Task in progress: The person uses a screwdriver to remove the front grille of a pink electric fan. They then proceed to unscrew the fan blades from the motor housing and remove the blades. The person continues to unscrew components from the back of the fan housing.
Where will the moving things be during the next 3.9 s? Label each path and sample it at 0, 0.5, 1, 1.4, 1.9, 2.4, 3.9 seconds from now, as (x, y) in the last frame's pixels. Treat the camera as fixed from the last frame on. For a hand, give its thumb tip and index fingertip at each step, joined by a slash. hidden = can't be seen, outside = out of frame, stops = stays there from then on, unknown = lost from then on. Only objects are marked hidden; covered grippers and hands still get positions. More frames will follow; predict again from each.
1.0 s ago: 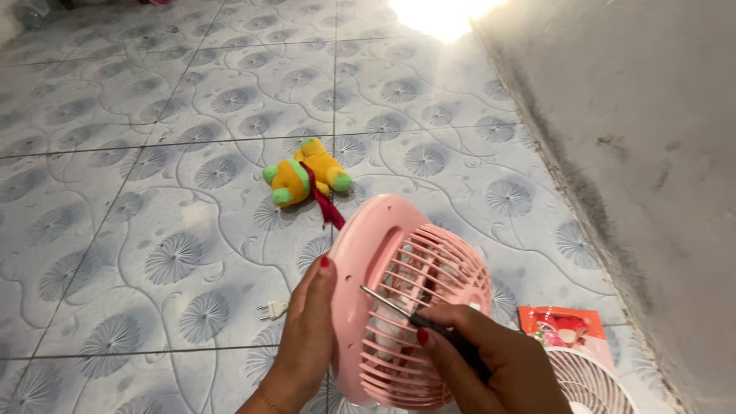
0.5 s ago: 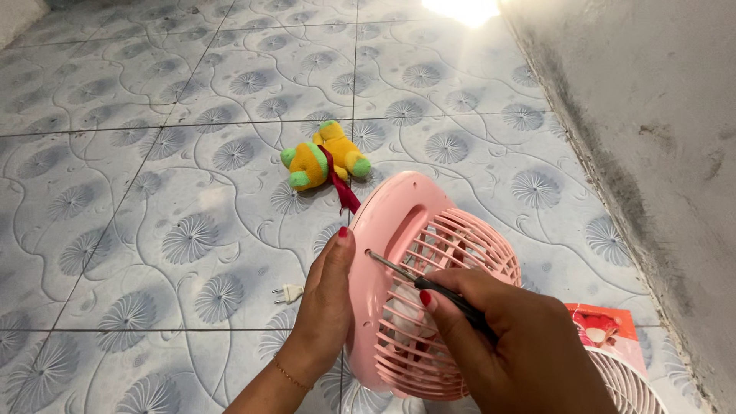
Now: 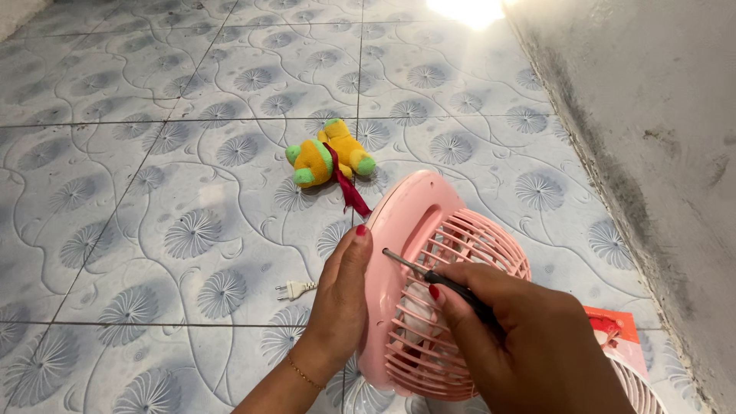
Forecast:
pink electric fan: (440, 285) (443, 284) (450, 303) (468, 311) (452, 307) (438, 310) (442, 306)
left hand: (357, 234)/(395, 228) (365, 233)/(400, 237) (343, 342)/(363, 324) (373, 372)/(353, 334) (376, 372)/(369, 339) (369, 375)/(367, 354) (367, 366)/(371, 358)
right hand: (447, 302)/(442, 278) (453, 293)/(444, 281) (364, 365)/(397, 355) (372, 376)/(388, 366) (388, 373)/(386, 361) (385, 388)/(377, 368) (377, 384)/(364, 373)

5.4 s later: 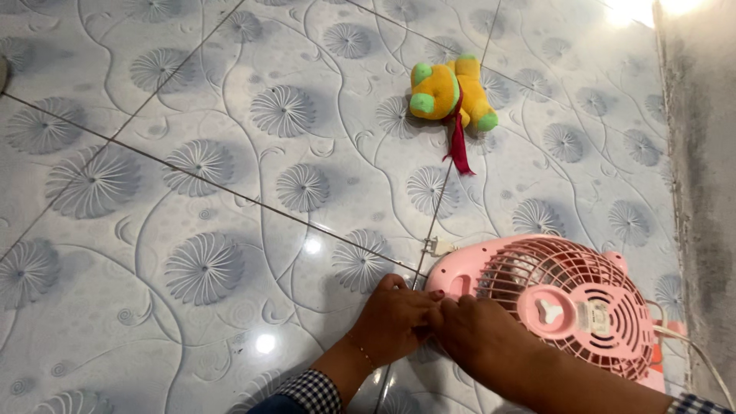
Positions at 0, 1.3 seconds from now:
pink electric fan: (545, 308) (524, 320)
left hand: (436, 328)/(434, 326) (451, 362)/(452, 349)
right hand: (444, 344)/(443, 327) (499, 411)/(504, 401)

